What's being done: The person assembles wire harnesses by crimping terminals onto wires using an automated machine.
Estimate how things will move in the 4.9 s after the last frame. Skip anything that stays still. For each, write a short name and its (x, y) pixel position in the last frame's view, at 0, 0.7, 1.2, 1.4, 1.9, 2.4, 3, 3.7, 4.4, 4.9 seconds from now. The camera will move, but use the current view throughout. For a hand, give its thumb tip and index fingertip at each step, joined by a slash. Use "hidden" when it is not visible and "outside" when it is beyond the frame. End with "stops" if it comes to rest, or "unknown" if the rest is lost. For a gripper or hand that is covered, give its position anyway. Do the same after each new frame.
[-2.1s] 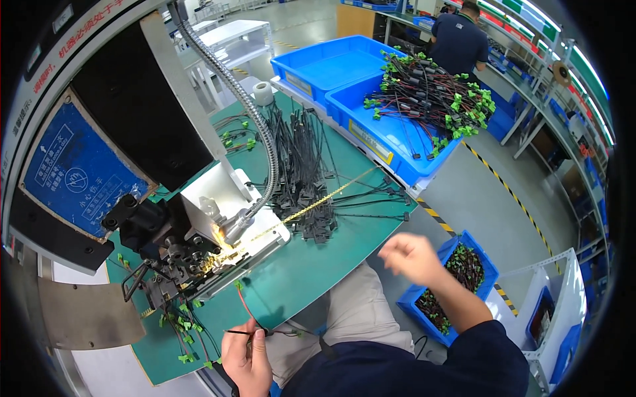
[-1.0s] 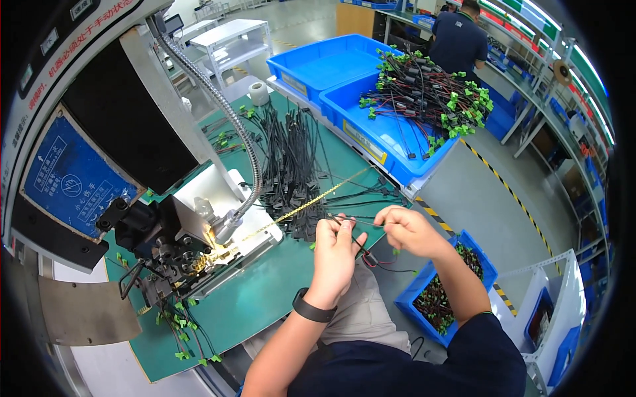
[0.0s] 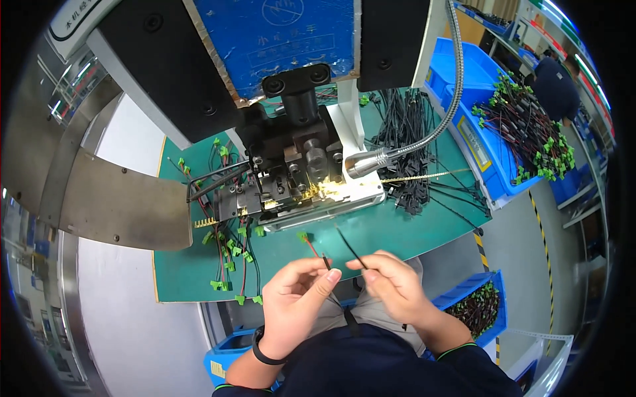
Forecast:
red and black wire harness with green connectors: (327, 268) (347, 270) (342, 279) (342, 277) (341, 277) (347, 271) (334, 259) (329, 260) (328, 262) (457, 246)
black wire with plug: (360, 261) (382, 257) (352, 267) (350, 269) (345, 276) (345, 261) (337, 250) (337, 247) (336, 250) hidden
left hand: (334, 279)/(330, 267) (347, 282)/(344, 276) (330, 267)/(332, 261) (328, 265)/(332, 260) (332, 267)/(333, 263) (336, 254)/(336, 254) (325, 212)/(329, 222) (318, 205)/(311, 232) (317, 209)/(313, 232) (369, 264)/(371, 253)
right hand: (365, 277)/(356, 267) (353, 258)/(352, 262) (361, 271)/(351, 274) (355, 278)/(352, 273) (351, 277)/(350, 275) (350, 250)/(348, 248) (332, 229)/(333, 237) (334, 223)/(333, 233) (331, 226)/(330, 234) (460, 265)/(443, 268)

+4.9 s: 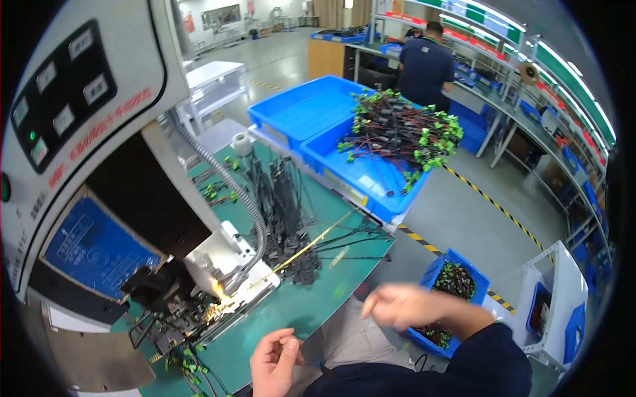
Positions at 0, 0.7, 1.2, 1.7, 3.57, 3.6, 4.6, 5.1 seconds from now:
red and black wire harness with green connectors: (364, 291) (362, 152) hidden hidden hidden hidden hidden hidden
red and black wire harness with green connectors: hidden hidden hidden hidden (176, 383) (178, 382) (265, 350) (273, 359)
black wire with plug: (356, 258) (356, 258) (356, 258) (356, 258) hidden hidden (297, 345) (286, 344)
left hand: (292, 340)/(291, 330) (293, 335)/(292, 331) (298, 336)/(296, 331) (299, 336)/(296, 332) (139, 343)/(145, 343) (134, 346)/(141, 347) (257, 354)/(256, 349) (271, 370)/(266, 363)
right hand: (373, 306)/(363, 312) (373, 156)/(375, 146) (400, 142)/(394, 143) (409, 169)/(410, 159) (363, 263)/(341, 250) (366, 263)/(345, 250) (301, 348)/(297, 344) (294, 349)/(285, 350)

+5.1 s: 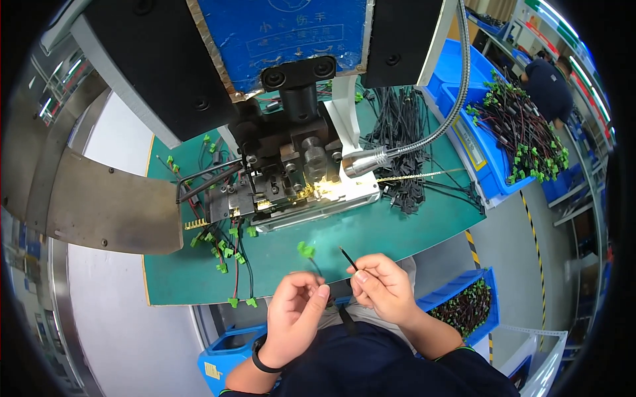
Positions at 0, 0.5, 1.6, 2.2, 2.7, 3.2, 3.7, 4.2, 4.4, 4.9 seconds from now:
red and black wire harness with green connectors: (322, 280) (335, 283) (333, 283) (335, 284) (335, 288) (329, 275) (332, 265) stops
black wire with plug: (355, 267) (340, 272) (332, 267) (335, 267) (335, 265) (331, 256) (333, 242) (331, 239) (330, 237) (327, 234)
left hand: (325, 291)/(324, 281) (324, 277)/(324, 270) (327, 275)/(327, 271) (329, 264)/(329, 260) (325, 266)/(326, 261) (317, 234)/(319, 225) (320, 214)/(325, 215) (313, 208)/(317, 222) stops
right hand: (362, 276)/(349, 274) (348, 282)/(345, 274) (332, 264)/(332, 258) (337, 272)/(336, 271) (337, 272)/(335, 272) (329, 239)/(326, 241) (329, 222)/(327, 228) stops

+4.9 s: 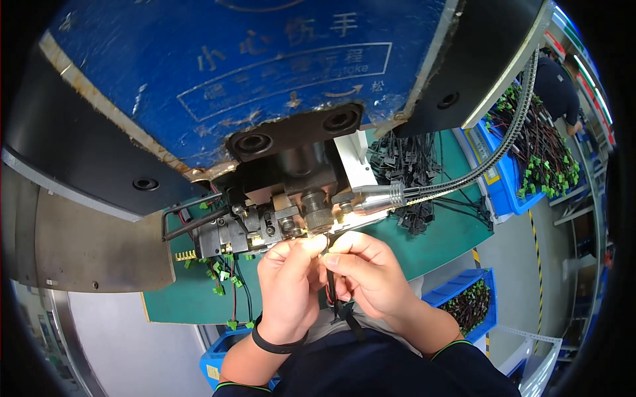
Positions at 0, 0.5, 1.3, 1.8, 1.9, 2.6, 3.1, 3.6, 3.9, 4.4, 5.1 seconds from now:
red and black wire harness with green connectors: (331, 293) (333, 294) (515, 230) (540, 100) hidden hidden hidden hidden hidden hidden hidden
black wire with plug: hidden hidden hidden hidden hidden (458, 204) (376, 321) (331, 282) (328, 279) (335, 278) (335, 271)
left hand: (314, 238)/(321, 255) (317, 243)/(323, 258) (340, 292)/(338, 281) (337, 287)/(334, 278) (336, 287)/(334, 279) (331, 289)/(330, 285) (201, 295)/(197, 291) (237, 257)/(226, 254) (237, 298)/(233, 296) (153, 209)/(153, 202) (94, 284)/(105, 275)
right hand: (333, 255)/(329, 264) (333, 259)/(330, 266) (527, 251)/(514, 253) (537, 107)/(542, 103) (510, 161)/(514, 153) (461, 240)/(462, 228) (414, 330)/(411, 326) (367, 286)/(363, 289) (366, 288)/(363, 289) (369, 285)/(362, 286) (367, 281)/(360, 281)

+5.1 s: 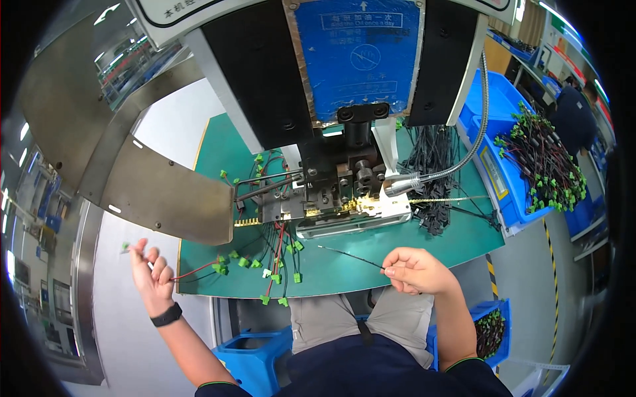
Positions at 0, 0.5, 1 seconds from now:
black wire with plug: (364, 260) (397, 248) (383, 271)
red and black wire harness with green connectors: (173, 279) (248, 282) (345, 290)
left hand: (136, 243)/(149, 239) (276, 284)/(281, 276) (345, 301)/(343, 294)
right hand: (390, 270)/(384, 272) (405, 263)/(398, 262) (384, 287)/(378, 281)

